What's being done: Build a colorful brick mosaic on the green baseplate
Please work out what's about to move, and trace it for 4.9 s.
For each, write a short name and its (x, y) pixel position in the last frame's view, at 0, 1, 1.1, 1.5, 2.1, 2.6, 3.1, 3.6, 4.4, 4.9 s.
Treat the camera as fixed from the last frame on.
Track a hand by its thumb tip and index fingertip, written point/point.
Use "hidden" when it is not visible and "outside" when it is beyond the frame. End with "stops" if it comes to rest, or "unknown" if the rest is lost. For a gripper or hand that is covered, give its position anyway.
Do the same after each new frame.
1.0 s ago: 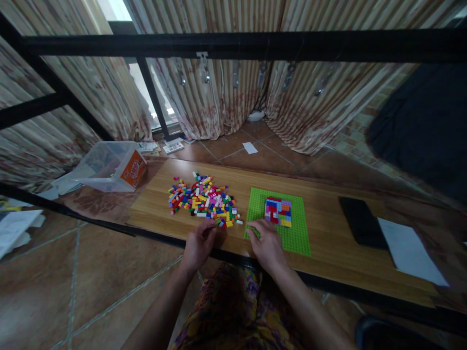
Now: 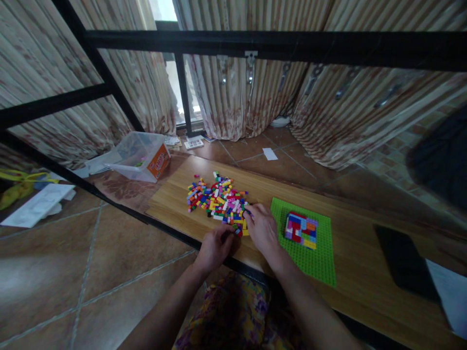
small blue brick: hidden (244, 198) (248, 200) (311, 235) (315, 223) hidden hidden hidden hidden hidden
right hand: (247, 213)/(242, 209) (245, 197)/(241, 198) (251, 199)/(246, 200) (313, 235)/(308, 232) (316, 225)/(313, 222) (326, 220)/(315, 224) (316, 222)/(312, 223) (330, 219)/(320, 224) (251, 237)/(245, 234) (249, 230)/(243, 227)

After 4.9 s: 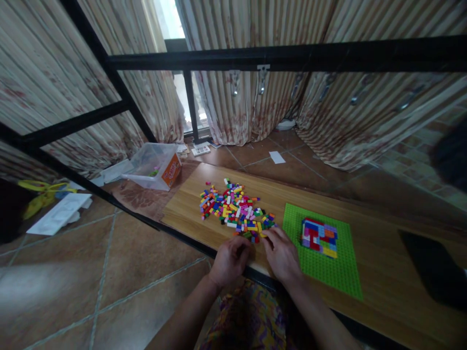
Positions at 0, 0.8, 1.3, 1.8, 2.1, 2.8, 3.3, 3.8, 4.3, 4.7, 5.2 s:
small purple brick: hidden hidden (235, 222) (246, 223) (256, 239) hidden hidden hidden hidden hidden hidden
small yellow brick: hidden hidden hidden hidden (259, 245) (263, 258) (271, 254) (272, 254) (274, 255) (278, 258) (275, 260)
left hand: (248, 250)/(252, 250) (219, 201)/(223, 199) (238, 227)/(238, 222) (248, 227)/(247, 218) (260, 244)/(258, 234) (265, 256)/(263, 251) (269, 260)/(265, 254) (274, 261)/(270, 262) (273, 263)/(271, 261) (271, 263)/(270, 250) (275, 266)/(277, 258)
right hand: (265, 237)/(258, 234) (266, 252)/(257, 248) (265, 252)/(257, 249) (265, 248)/(259, 242) (261, 249)/(256, 241) (263, 260)/(260, 261) (272, 259)/(265, 259) (269, 259)/(263, 254) (271, 263)/(269, 251) (278, 265)/(275, 255) (274, 262)/(273, 264)

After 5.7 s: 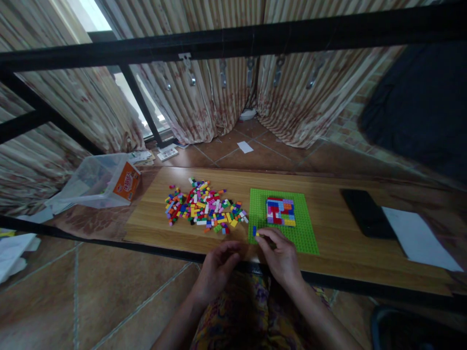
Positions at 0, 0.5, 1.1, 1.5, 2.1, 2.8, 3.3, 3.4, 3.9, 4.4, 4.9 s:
small purple brick: hidden hidden hidden hidden hidden hidden (259, 232) (260, 233) (254, 236) (228, 225) hidden
small yellow brick: (258, 233) (274, 218) (275, 217) (275, 218) hidden hidden hidden hidden hidden hidden hidden
long blue brick: (255, 231) (271, 217) (272, 216) (272, 217) (269, 218) (267, 219) (262, 231) (263, 232) (259, 237) (244, 221) (238, 210)
left hand: (240, 255)/(241, 246) (239, 256)/(240, 251) (245, 257)/(248, 252) (248, 259)/(252, 253) (270, 234)/(274, 213) (262, 221)/(264, 223) (264, 235)/(262, 237) (264, 238)/(263, 240) (261, 240)/(258, 241) (231, 227)/(230, 226) (219, 210)/(224, 207)
right hand: (259, 236)/(256, 234) (274, 222)/(271, 220) (276, 221)/(274, 220) (276, 221)/(274, 221) (276, 220)/(272, 220) (271, 225)/(269, 223) (264, 232)/(261, 233) (263, 233)/(261, 236) (259, 232)/(259, 239) (243, 219)/(243, 224) (238, 212)/(237, 209)

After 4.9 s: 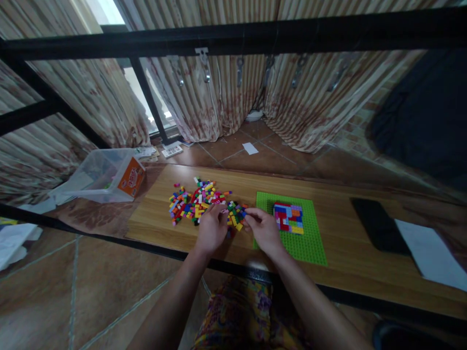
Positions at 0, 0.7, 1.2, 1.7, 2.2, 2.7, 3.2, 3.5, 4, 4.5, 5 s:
long blue brick: (244, 213) (307, 218) (297, 213) stops
small white brick: hidden hidden hidden hidden hidden hidden (250, 216) (250, 216) (249, 217) (308, 217) (304, 216)
left hand: (225, 212)/(230, 209) (246, 247)/(250, 246) stops
right hand: (244, 215)/(243, 212) (309, 220)/(308, 218) (303, 217)/(294, 216) (299, 216)/(292, 217) (306, 208)/(304, 206) (294, 210)/(296, 206) (303, 211)/(302, 207) (262, 228)/(256, 227) (249, 223)/(244, 226) (310, 219)/(308, 220) (306, 218)/(301, 218)

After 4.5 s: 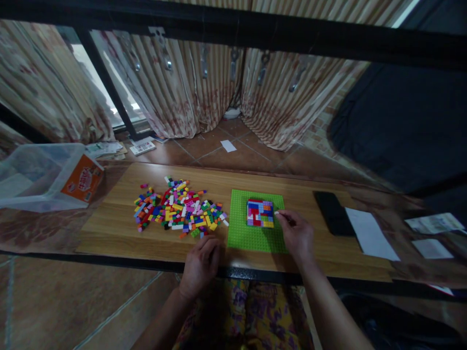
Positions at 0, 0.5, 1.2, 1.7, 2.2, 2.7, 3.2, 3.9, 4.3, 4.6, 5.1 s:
lime green brick: (196, 233) (196, 233) (196, 233) (196, 233) (196, 233) (196, 233) (196, 233) (196, 233) (195, 234) (195, 234) (224, 228)
left hand: (218, 248)/(223, 247) (218, 247)/(223, 246) (218, 247)/(223, 247) (219, 248)/(223, 247) (218, 248)/(223, 249) (216, 259)/(223, 259) (216, 260)/(224, 258) (215, 261)/(223, 262) (216, 269)/(225, 270) (216, 267)/(224, 268) (218, 264)/(225, 264)
right hand: (278, 214)/(277, 215) (275, 213)/(272, 214) (277, 210)/(275, 209) (273, 210)/(271, 210) (270, 216)/(267, 215) (221, 229)/(216, 227) (214, 229)/(211, 230) (215, 226)/(207, 228) (194, 239)/(193, 234) (197, 237)/(193, 238) (227, 231)/(222, 230)

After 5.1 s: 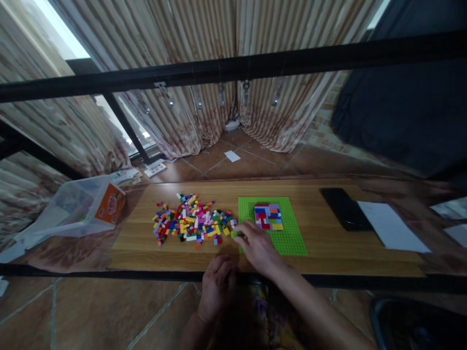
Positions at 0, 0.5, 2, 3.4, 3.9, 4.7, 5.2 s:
lime green brick: (234, 234) (272, 215) hidden (270, 221) stops
right hand: (237, 237)/(232, 236) (276, 217)/(270, 217) (270, 212)/(279, 202) (229, 234)/(228, 231) (234, 229)/(233, 231) (232, 226)/(228, 226) (223, 219)/(220, 221)

